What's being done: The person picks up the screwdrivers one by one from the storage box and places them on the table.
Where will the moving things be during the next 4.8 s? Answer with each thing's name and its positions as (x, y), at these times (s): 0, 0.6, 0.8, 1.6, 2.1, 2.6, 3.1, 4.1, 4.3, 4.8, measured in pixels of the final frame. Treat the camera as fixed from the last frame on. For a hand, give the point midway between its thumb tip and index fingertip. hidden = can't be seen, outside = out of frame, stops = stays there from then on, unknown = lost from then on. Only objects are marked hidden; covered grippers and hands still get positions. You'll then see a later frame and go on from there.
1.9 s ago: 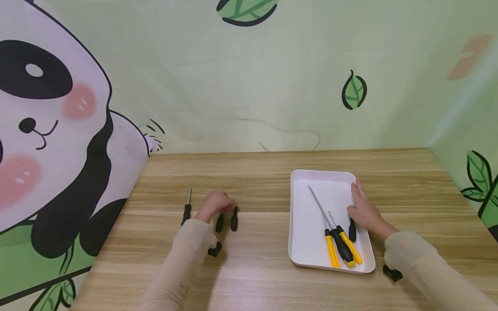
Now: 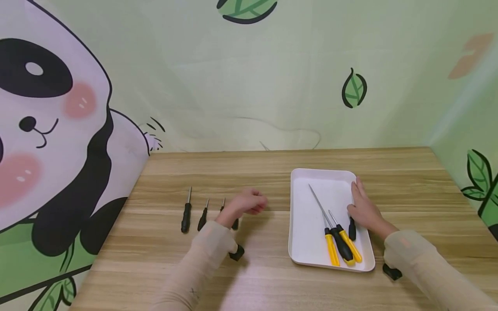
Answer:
left hand: (263, 199) (279, 203) (285, 206) (303, 214) (311, 221) (316, 224) stops

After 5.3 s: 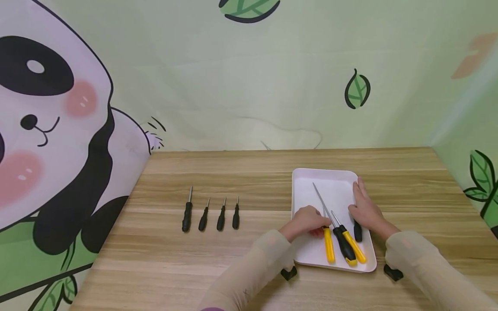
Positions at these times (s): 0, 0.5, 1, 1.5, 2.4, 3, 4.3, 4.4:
yellow-handled screwdriver: (328, 237) (327, 229) (323, 222) (315, 215) (297, 206) (281, 204) (262, 208) (261, 208)
left hand: (319, 220) (318, 213) (315, 207) (308, 201) (291, 194) (276, 193) (258, 197) (258, 197)

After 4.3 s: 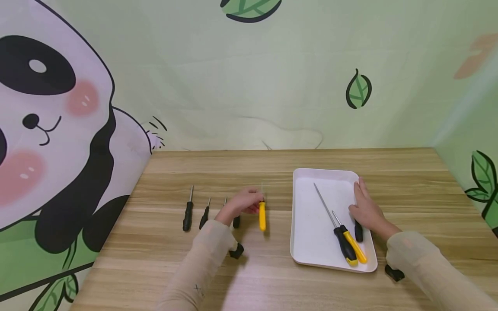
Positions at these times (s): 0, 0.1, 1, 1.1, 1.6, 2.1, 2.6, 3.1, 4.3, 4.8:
left hand: (259, 197) (258, 197) (253, 198) (253, 198) (253, 198) (252, 199) (251, 200) (248, 196) (266, 186) (276, 189)

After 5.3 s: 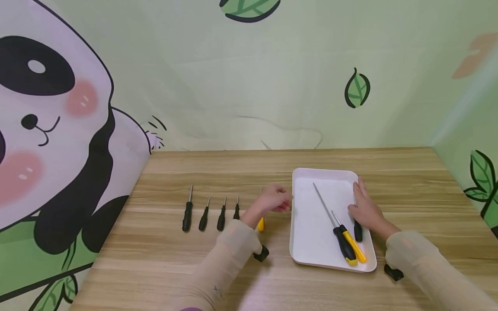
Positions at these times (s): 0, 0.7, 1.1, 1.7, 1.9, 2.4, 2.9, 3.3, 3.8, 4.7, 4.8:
left hand: (285, 194) (300, 202) (308, 207) (316, 214) (318, 217) (322, 221) (327, 227) stops

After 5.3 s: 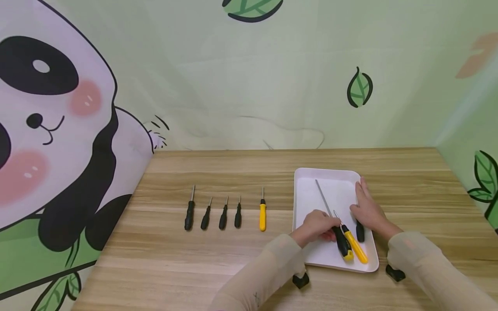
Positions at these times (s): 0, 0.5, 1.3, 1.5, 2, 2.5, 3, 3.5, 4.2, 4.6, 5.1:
long black screwdriver with yellow end cap: (334, 223) (331, 216) (327, 209) (325, 206) (317, 202) (308, 196) (296, 193) (286, 191) (282, 195) (283, 198) (283, 200)
left hand: (328, 220) (326, 214) (321, 207) (319, 205) (311, 200) (302, 195) (291, 191) (281, 190) (278, 194) (279, 196) (279, 199)

